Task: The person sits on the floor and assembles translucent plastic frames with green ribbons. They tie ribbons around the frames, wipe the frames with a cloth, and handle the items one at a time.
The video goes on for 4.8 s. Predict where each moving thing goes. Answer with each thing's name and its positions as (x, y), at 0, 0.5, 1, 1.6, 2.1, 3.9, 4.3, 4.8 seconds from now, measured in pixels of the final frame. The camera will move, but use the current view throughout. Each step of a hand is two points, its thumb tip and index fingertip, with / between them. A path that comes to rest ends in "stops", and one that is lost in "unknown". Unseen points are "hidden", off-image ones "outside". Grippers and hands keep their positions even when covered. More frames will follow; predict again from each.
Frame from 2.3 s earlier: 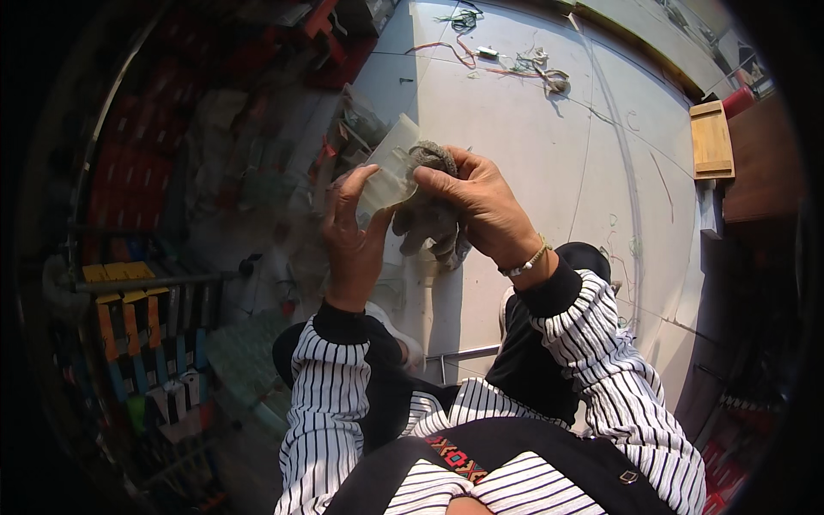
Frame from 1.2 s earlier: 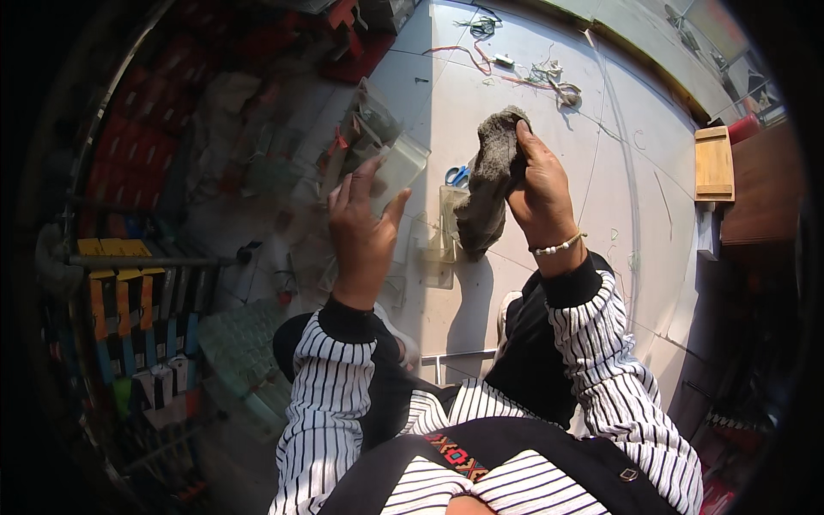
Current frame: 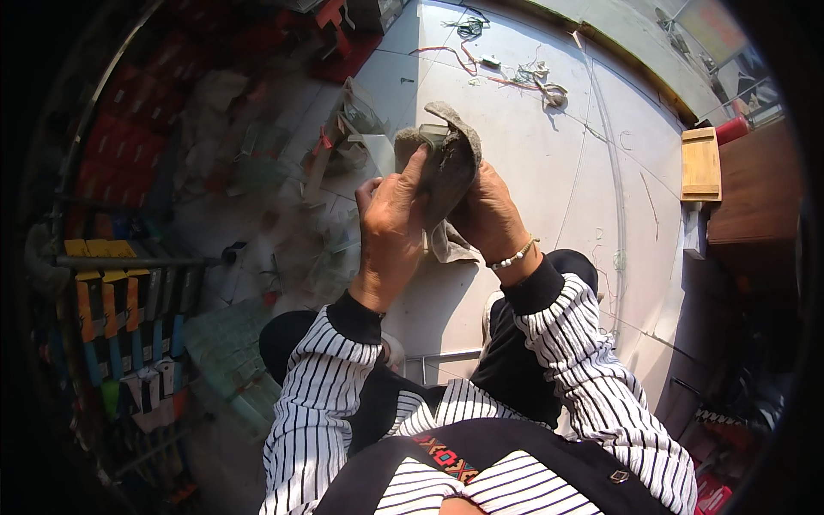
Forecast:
translucent bent plastic frame: (431, 161) (442, 176) (426, 162) (438, 163) (425, 133) (399, 168) (282, 166) (345, 148)
gray cloth: (447, 174) (475, 161) (439, 186) (451, 165) (436, 169) (508, 133) (342, 176) (411, 194)
left hand: (422, 199)/(424, 150) (419, 204)/(420, 179) (407, 196)/(393, 185) (432, 205)/(410, 186) (395, 183)/(379, 135) (433, 185)/(417, 168) (306, 167)/(302, 141) (373, 165)/(373, 139)
right hand: (454, 155)/(433, 148) (491, 142)/(472, 130) (435, 186)/(422, 171) (449, 157)/(430, 147) (423, 191)/(405, 170) (576, 149)/(529, 111) (472, 189)/(479, 190) (443, 172)/(438, 166)

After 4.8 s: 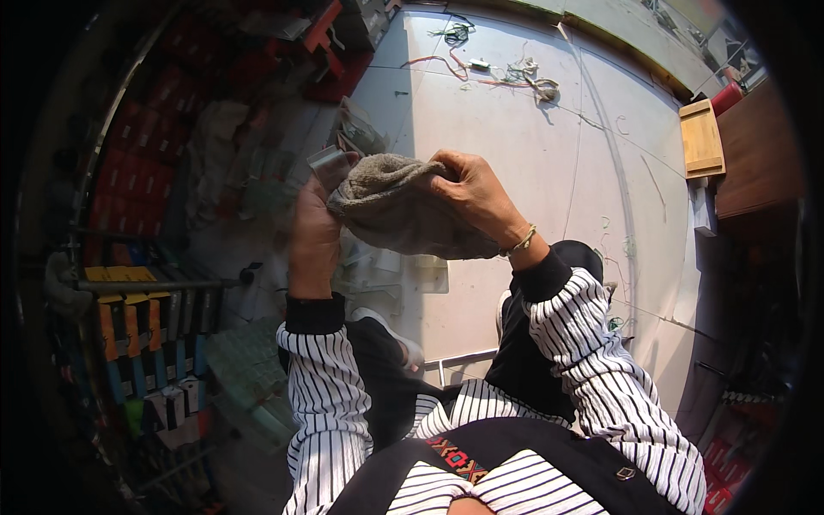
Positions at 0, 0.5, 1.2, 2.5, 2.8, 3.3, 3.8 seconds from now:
translucent bent plastic frame: (330, 167) (307, 174) (387, 173) (388, 171) (393, 175) (385, 175) (374, 191)
gray cloth: (399, 203) (372, 195) (410, 149) (441, 245) (470, 211) (459, 222) (446, 191)
left hand: (356, 180)/(355, 156) (285, 170)/(320, 190) (425, 187)/(375, 162) (400, 182)/(379, 155) (401, 192)/(383, 159) (393, 187)/(378, 162) (372, 173)/(356, 150)
right hand: (427, 179)/(423, 174) (383, 198)/(387, 198) (403, 175)/(421, 161) (408, 186)/(411, 178) (401, 212)/(389, 212) (394, 214)/(390, 208) (427, 152)/(419, 146)

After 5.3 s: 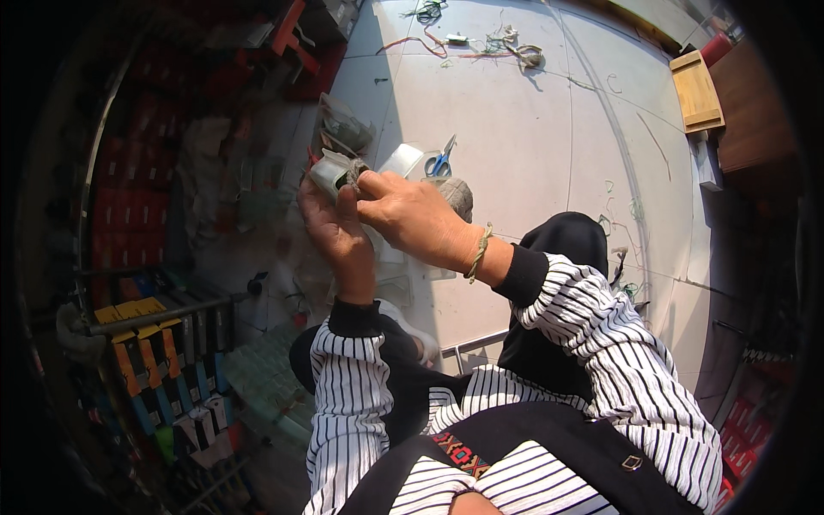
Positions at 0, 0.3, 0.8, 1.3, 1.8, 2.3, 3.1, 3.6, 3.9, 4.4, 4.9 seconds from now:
translucent bent plastic frame: (354, 178) (316, 188) (329, 186) (310, 186) (279, 198) (309, 195) (277, 204) (279, 206) (272, 199) (281, 156) (288, 138)
gray cloth: (440, 200) (438, 230) (433, 191) (405, 242) (347, 195) (380, 161) (373, 211) (385, 227) (370, 202) (342, 200) (359, 197)
left hand: (344, 190)/(327, 168) (275, 188)/(262, 170) (250, 208)/(278, 169) (270, 194)/(325, 146) (285, 180)/(315, 176) (287, 177)/(313, 177) (263, 183)/(272, 196) (262, 188)/(280, 196) (237, 201)/(282, 174) (287, 167)/(328, 133) (293, 163)/(330, 135)
right hand: (371, 219)/(369, 216) (418, 207)/(412, 203) (432, 120)/(408, 138) (386, 176)/(374, 188) (353, 203)/(350, 186) (375, 167)/(384, 153) (371, 227)/(369, 201) (368, 223)/(366, 198) (380, 199)/(375, 175) (339, 195)/(335, 179) (321, 165)/(325, 151)

